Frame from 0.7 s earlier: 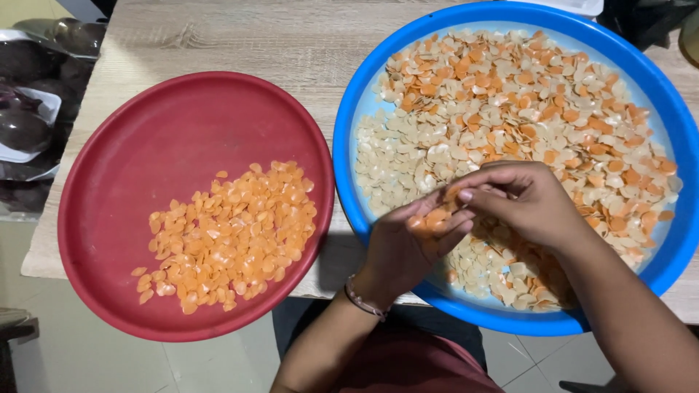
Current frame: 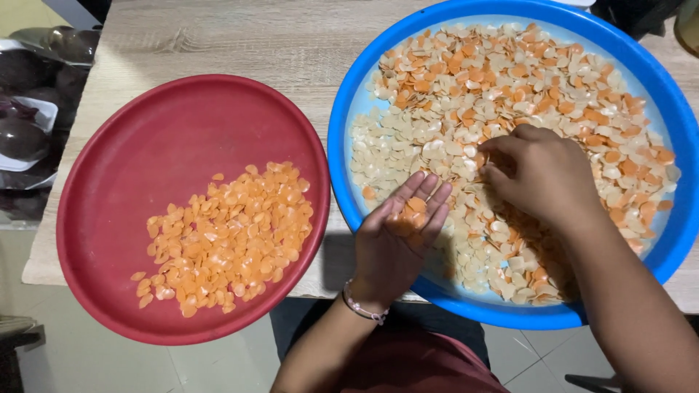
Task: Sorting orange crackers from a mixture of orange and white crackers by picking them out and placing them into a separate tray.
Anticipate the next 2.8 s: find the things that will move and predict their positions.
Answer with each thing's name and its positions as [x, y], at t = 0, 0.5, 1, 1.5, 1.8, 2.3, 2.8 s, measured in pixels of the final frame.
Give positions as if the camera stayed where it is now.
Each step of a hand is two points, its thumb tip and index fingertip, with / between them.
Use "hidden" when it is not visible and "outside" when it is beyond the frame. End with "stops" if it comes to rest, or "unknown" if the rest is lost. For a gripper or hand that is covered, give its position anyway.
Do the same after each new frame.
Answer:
handful of orange crackers: [408, 217] [410, 214] [397, 227] [323, 248] [326, 253] [361, 241] [431, 213]
single orange cracker: [368, 192] [368, 192] [368, 192] [381, 194] [389, 196] [404, 198] hidden
left hand: [393, 198]/[422, 175] [400, 194]/[427, 169] [381, 212]/[406, 185] [300, 236]/[315, 204] [305, 243]/[319, 210] [339, 228]/[360, 195] [425, 192]/[447, 171]
right hand: [488, 167]/[484, 149] [493, 154]/[493, 151] [449, 181]/[437, 172] [384, 219]/[366, 199] [382, 221]/[376, 215] [418, 208]/[408, 207] [531, 126]/[522, 115]

